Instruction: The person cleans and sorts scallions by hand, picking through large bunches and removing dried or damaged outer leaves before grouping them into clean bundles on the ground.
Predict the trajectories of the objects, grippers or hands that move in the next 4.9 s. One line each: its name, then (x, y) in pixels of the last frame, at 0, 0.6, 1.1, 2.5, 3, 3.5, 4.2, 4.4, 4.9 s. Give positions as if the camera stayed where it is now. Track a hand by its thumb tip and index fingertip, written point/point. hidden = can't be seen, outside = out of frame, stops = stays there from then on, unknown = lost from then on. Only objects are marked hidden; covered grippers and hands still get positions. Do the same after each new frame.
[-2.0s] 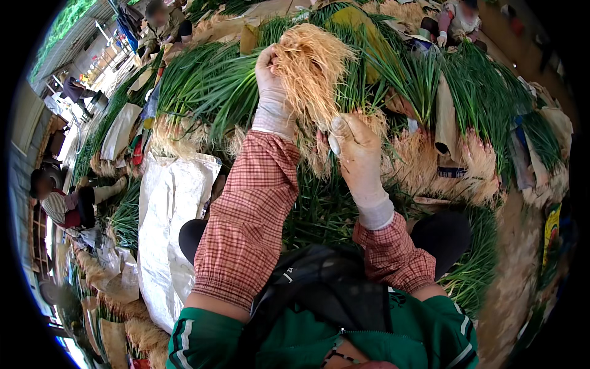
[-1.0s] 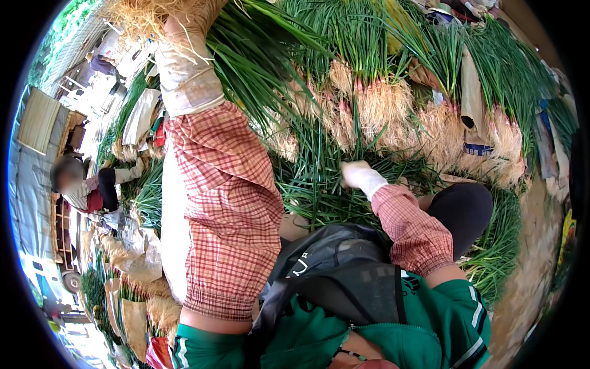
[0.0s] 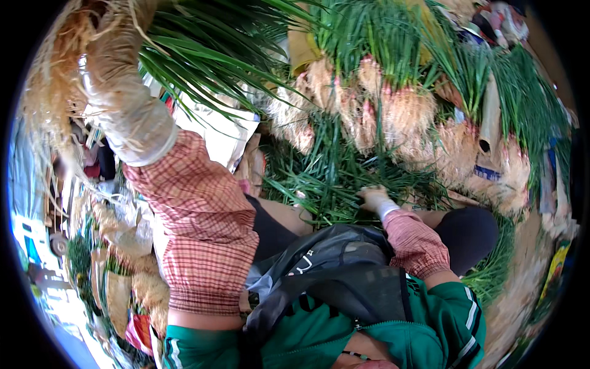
thick scallion bundle: (171, 32) (136, 166) (191, 191) stops
fan-shaped bunch of pink-bulbed scallions: hidden hidden hidden hidden (342, 96) (336, 98) (329, 98) (325, 96) (348, 110)
left hand: (146, 66)/(161, 47) (170, 195)/(176, 186) (217, 193)/(224, 184) (292, 117)/(300, 120) (340, 121)/(345, 126) (350, 124)/(355, 119) (347, 118)/(363, 116) (341, 114)/(357, 112) (354, 129)/(360, 133)
right hand: (358, 208)/(354, 193) (373, 183)/(370, 173) (378, 185)/(379, 179) (352, 85)/(351, 90) (352, 109)/(344, 107) (382, 93)/(397, 98) (408, 101)/(407, 99) (416, 91)/(407, 94) (359, 137)/(368, 138)

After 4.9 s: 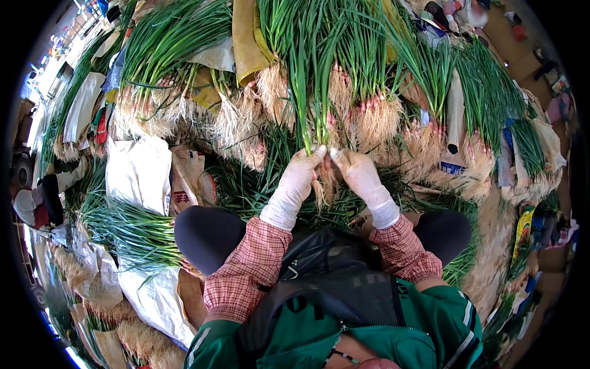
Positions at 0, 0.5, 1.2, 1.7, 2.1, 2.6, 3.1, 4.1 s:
fan-shaped bunch of pink-bulbed scallions: (313, 125) (308, 125) (318, 130) (309, 127) (306, 126) (303, 125) (309, 115) (286, 101)
left hand: (322, 147)/(328, 150) (308, 143)/(320, 150) (326, 157)/(329, 167) (317, 149)/(327, 159) (326, 148)/(333, 146) (323, 151)/(322, 147) (309, 145)/(319, 135) (278, 128)/(291, 122)
right hand: (329, 156)/(335, 153) (331, 136)/(324, 138) (336, 119)/(336, 120) (325, 133)/(319, 135) (356, 94)/(355, 97) (342, 129)/(332, 132) (344, 130)/(340, 128) (325, 126)/(327, 121)

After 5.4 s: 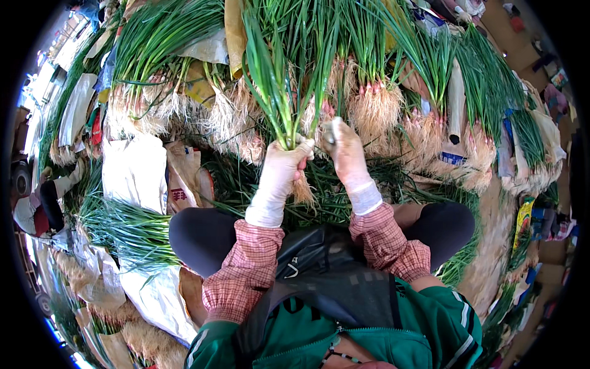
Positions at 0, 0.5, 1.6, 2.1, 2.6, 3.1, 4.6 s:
fan-shaped bunch of pink-bulbed scallions: (286, 115) (260, 107) (289, 111) (301, 113) (304, 111) (297, 109) (310, 104)
left hand: (310, 140)/(309, 147) (282, 126)/(285, 126) (312, 140)/(317, 133) (329, 140)/(327, 148) (326, 135)/(330, 135) (312, 136)/(320, 124) (336, 137)/(337, 137)
right hand: (336, 124)/(330, 126) (313, 170)/(312, 172) (348, 93)/(350, 91) (331, 149)/(329, 153) (339, 128)/(333, 125) (341, 119)/(331, 120) (353, 133)/(357, 135)

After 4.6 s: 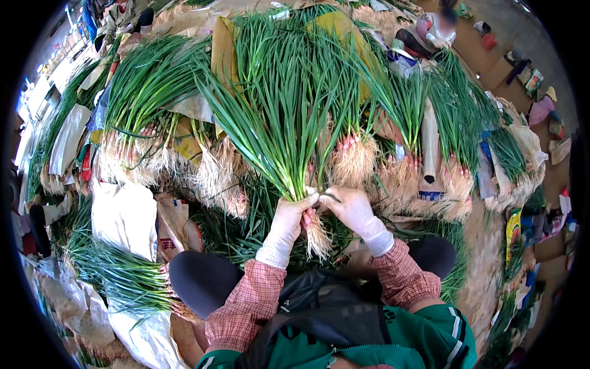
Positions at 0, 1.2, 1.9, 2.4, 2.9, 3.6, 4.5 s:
fan-shaped bunch of pink-bulbed scallions: (289, 161) (288, 167) (274, 165) (272, 165) (269, 167) (283, 164) (268, 166)
left hand: (315, 192)/(316, 191) (314, 195)/(316, 196) (302, 187)/(305, 185) (289, 191)/(297, 183) (293, 189)/(295, 179) (303, 192)/(312, 193) (288, 194)/(297, 183)
right hand: (331, 187)/(334, 187) (315, 173)/(309, 175) (326, 167)/(330, 167) (309, 171)/(298, 171) (323, 150)/(327, 152) (328, 181)/(321, 189) (347, 141)/(350, 144)

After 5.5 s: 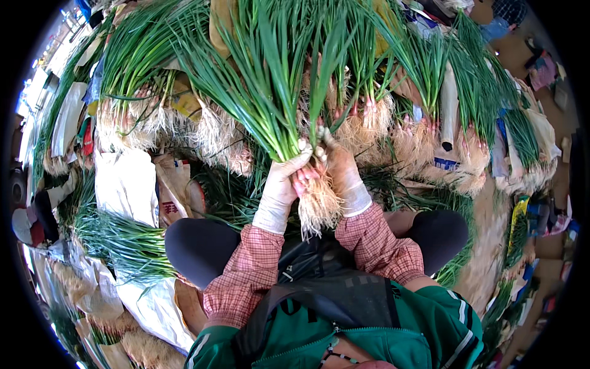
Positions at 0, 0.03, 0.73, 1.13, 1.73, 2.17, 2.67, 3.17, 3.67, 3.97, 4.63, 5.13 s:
fan-shaped bunch of pink-bulbed scallions: (281, 125) (278, 125) (280, 120) (282, 119) (270, 123) (268, 124) (287, 124) (287, 123) (293, 127) (277, 121) (285, 123) (296, 127)
left hand: (309, 154)/(309, 146) (304, 153)/(305, 144) (305, 152)/(309, 141) (307, 152)/(310, 142) (281, 159)/(289, 142) (274, 155)/(289, 133) (307, 160)/(312, 152) (313, 161)/(315, 158) (312, 164)/(315, 154) (296, 154)/(302, 142) (306, 151)/(316, 147) (314, 161)/(319, 151)
right hand: (333, 130)/(321, 128) (336, 130)/(325, 127) (339, 101)/(339, 103) (319, 138)/(317, 140) (304, 128)/(291, 131) (333, 109)/(333, 104) (322, 141)/(316, 144) (328, 129)/(328, 131) (323, 152)/(324, 162) (355, 189)/(355, 183) (332, 150)/(335, 153) (325, 154)/(320, 156)

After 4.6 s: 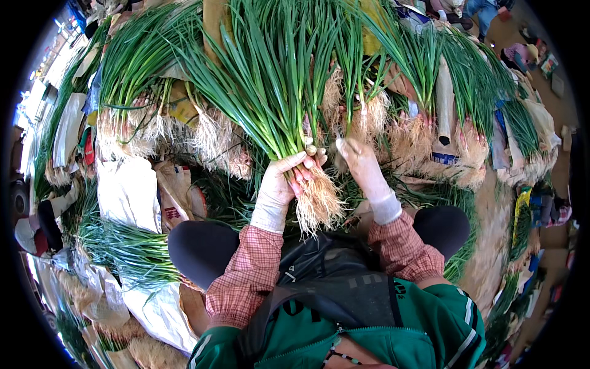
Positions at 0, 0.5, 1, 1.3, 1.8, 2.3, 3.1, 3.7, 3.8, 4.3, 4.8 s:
fan-shaped bunch of pink-bulbed scallions: (281, 125) (293, 128) (290, 126) (297, 128) (301, 128) (299, 126) (278, 126) (293, 133) (291, 133) (293, 133) (296, 131)
left hand: (303, 151)/(313, 147) (311, 161)/(316, 150) (315, 160)/(319, 152) (325, 164)/(327, 160) (305, 166)/(322, 148) (318, 161)/(324, 157) (281, 157)/(296, 140) (311, 170)/(315, 165) (312, 168)/(316, 164) (316, 169)/(321, 156) (314, 166)/(320, 158)
right hand: (329, 149)/(332, 152) (323, 153)/(318, 155) (334, 135)/(337, 137) (330, 154)/(330, 156) (365, 110)/(370, 116) (332, 134)/(323, 135) (361, 105)/(358, 109) (327, 155)/(330, 157) (325, 154)/(329, 160) (346, 146)/(355, 141) (345, 149)/(341, 150)

